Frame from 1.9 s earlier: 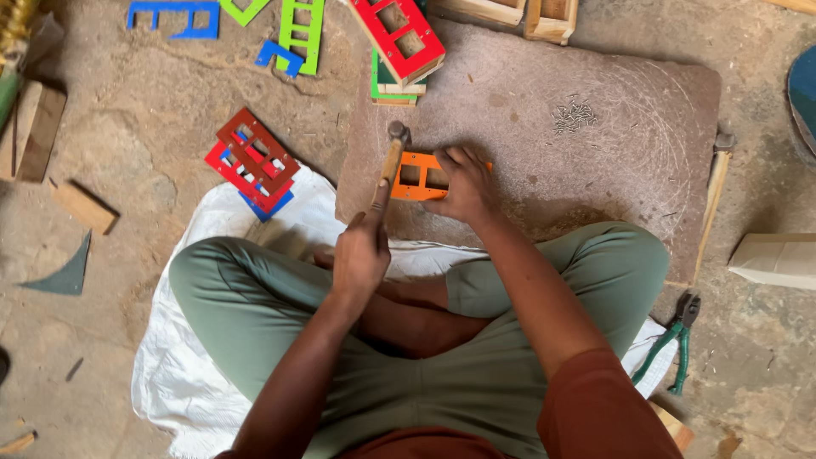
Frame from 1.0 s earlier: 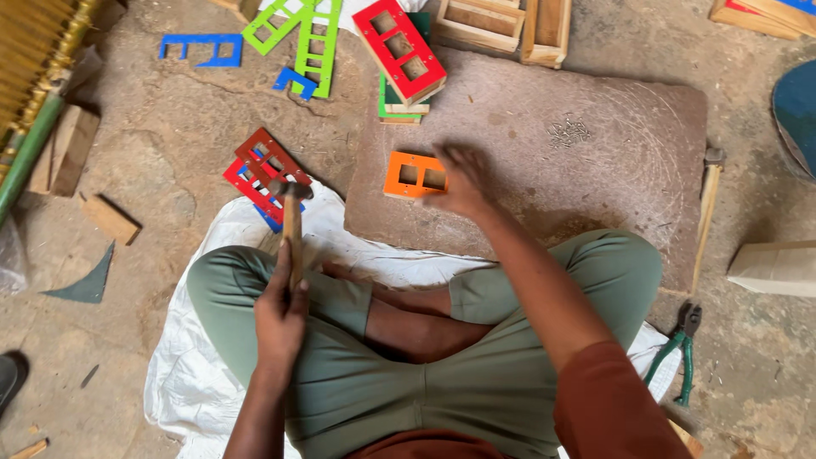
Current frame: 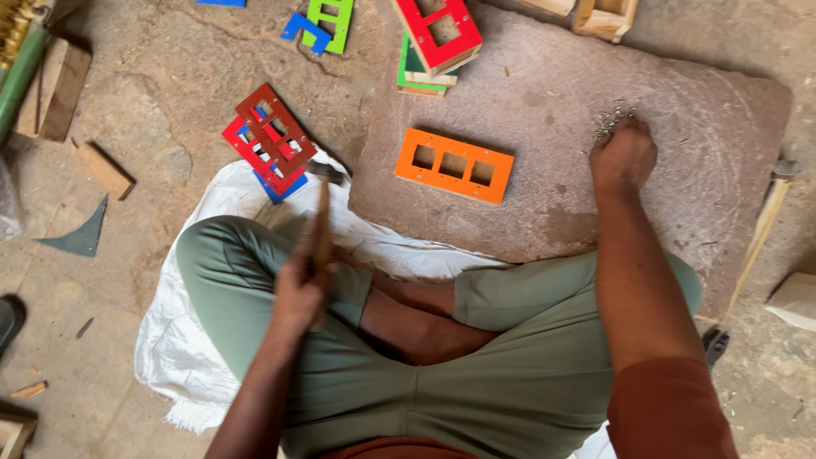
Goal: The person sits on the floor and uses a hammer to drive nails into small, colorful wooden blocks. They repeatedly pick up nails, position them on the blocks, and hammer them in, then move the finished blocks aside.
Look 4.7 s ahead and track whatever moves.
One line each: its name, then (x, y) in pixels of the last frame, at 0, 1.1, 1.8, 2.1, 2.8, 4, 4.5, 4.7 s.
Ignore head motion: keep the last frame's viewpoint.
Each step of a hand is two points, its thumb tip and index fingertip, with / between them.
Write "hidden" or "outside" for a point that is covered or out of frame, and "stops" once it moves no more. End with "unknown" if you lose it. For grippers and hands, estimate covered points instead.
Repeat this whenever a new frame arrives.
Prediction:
wooden-handled ball-peen hammer: (323, 223) (348, 222) (347, 222) (346, 226) (344, 219) (350, 217) (355, 213) (371, 206)
left hand: (332, 265)/(313, 211) (359, 266)/(344, 216) (353, 270)/(337, 215) (353, 272)/(338, 217) (352, 262)/(335, 208) (360, 265)/(340, 212) (358, 266)/(346, 213) (362, 268)/(358, 214)
right hand: (609, 136)/(619, 129) (605, 144)/(606, 137) (608, 137)/(616, 138) (530, 151)/(527, 144) (417, 175)/(420, 170) (417, 178)/(418, 172) (421, 181)/(421, 173) (422, 182)/(422, 175)

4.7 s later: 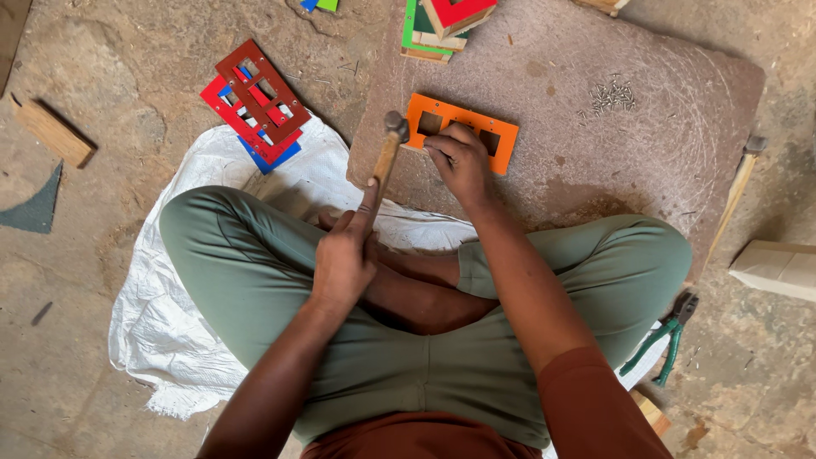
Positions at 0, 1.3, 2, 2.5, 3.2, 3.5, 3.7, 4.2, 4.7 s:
wooden-handled ball-peen hammer: (381, 172) (394, 165) (397, 166) (398, 171) (395, 171) (398, 171) (391, 164) (399, 172) (367, 174)
left hand: (370, 238)/(369, 180) (376, 232)/(384, 181) (373, 233)/(384, 181) (373, 235)/(386, 182) (371, 235)/(386, 181) (372, 232)/(385, 181) (372, 231)/(382, 181) (371, 234)/(387, 182) (356, 232)/(359, 181)

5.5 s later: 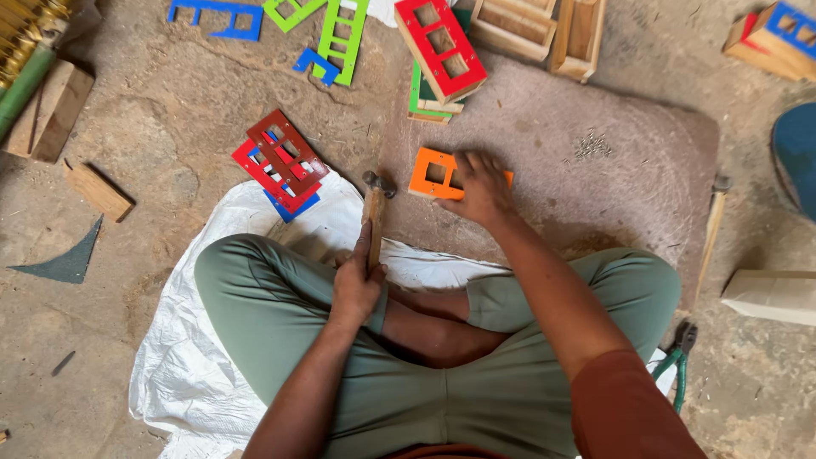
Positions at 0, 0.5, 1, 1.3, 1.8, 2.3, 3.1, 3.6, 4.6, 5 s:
wooden-handled ball-peen hammer: (372, 222) (375, 215) (386, 200) (386, 200) (386, 200) (386, 200) (386, 200) (386, 200) (364, 216) (377, 192)
left hand: (382, 269)/(363, 221) (386, 263)/(362, 216) (404, 197)/(406, 131) (417, 185)/(429, 138) (411, 174)/(425, 142) (409, 176)/(428, 135) (416, 178)/(424, 133) (416, 179)/(423, 135) (376, 220)/(337, 206) (389, 244)/(357, 206)

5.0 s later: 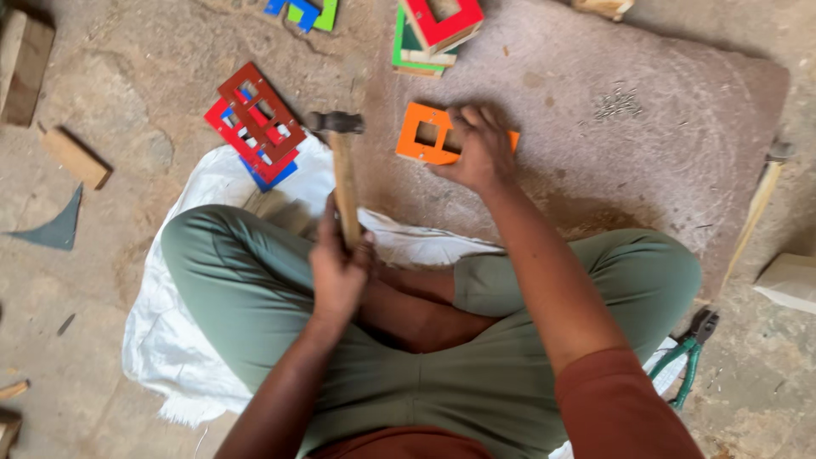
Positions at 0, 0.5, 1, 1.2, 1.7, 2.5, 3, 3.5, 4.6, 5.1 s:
wooden-handled ball-peen hammer: (344, 181) (397, 193) (409, 191) (409, 160) (399, 179) (419, 134) (414, 124) (408, 122) (379, 218) (362, 238)
orange-topped wooden block with three windows: (456, 139) (456, 141) (455, 141) (455, 140) (461, 130) (472, 129) stops
left hand: (367, 234)/(330, 193) (385, 241)/(384, 207) (390, 246)/(397, 204) (394, 228)/(399, 178) (390, 243)/(390, 193) (391, 211)/(400, 163) (384, 199)/(393, 163) (378, 198)/(387, 156) (369, 278)/(365, 232) (369, 273)/(356, 228)
right hand: (431, 168)/(452, 109) (433, 170)/(452, 109) (433, 168)/(452, 108) (432, 168)/(450, 108) (435, 161)/(461, 100) (442, 156)/(471, 96) (445, 154)/(474, 94) (447, 155)/(475, 94) (447, 152)/(476, 94) (485, 173)/(525, 105)

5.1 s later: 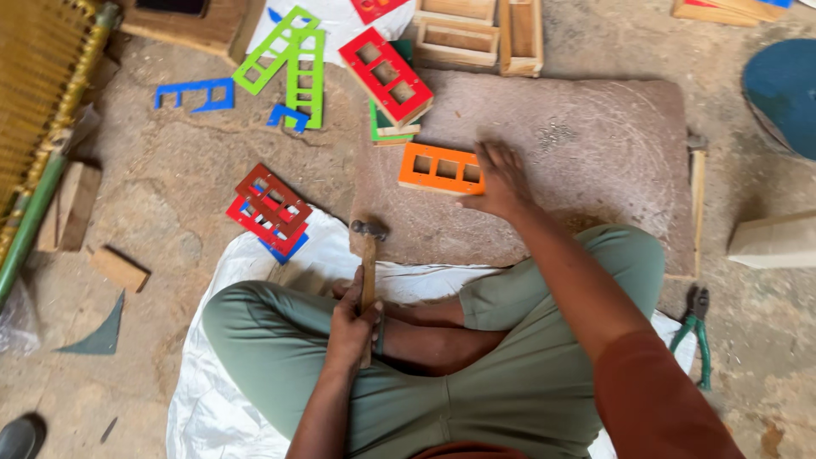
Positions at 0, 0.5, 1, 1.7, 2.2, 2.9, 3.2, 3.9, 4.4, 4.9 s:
wooden-handled ball-peen hammer: (369, 274) (373, 270) (374, 268) (374, 268) (374, 270) (429, 176) (420, 178) stops
left hand: (380, 304)/(361, 269) (384, 304)/(364, 267) (386, 299)/(365, 262) (388, 298)/(366, 263) (387, 303)/(365, 268) (420, 216)/(426, 175) (416, 222)/(418, 183) stops
right hand: (463, 205)/(479, 145) (463, 194)/(479, 142) (562, 137)/(567, 116) (550, 136)/(557, 128) (550, 139)/(553, 132) (518, 151)/(518, 142) (469, 165)/(467, 161) (468, 157)/(470, 156) (460, 160)/(458, 151) (459, 159)/(459, 150)

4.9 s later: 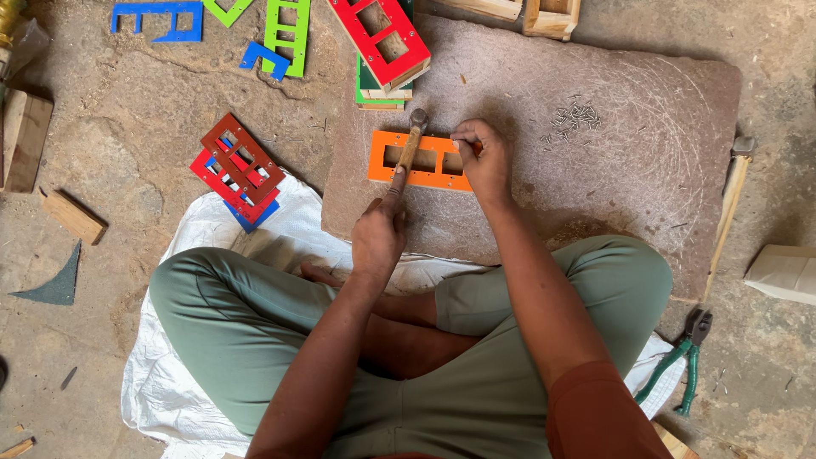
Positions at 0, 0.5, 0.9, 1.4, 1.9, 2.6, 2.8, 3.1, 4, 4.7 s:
wooden-handled ball-peen hammer: (405, 161) (410, 161) (425, 164) (431, 154) (434, 159) (434, 156) (429, 152) (417, 170) (424, 173) (435, 164)
left hand: (400, 214)/(399, 170) (403, 221)/(402, 173) (411, 223)/(414, 176) (411, 215)/(423, 170) (412, 214)/(425, 169) (413, 212)/(425, 168) (410, 211)/(423, 166) (400, 227)/(408, 181) (410, 232)/(415, 183) (413, 221)/(427, 176)

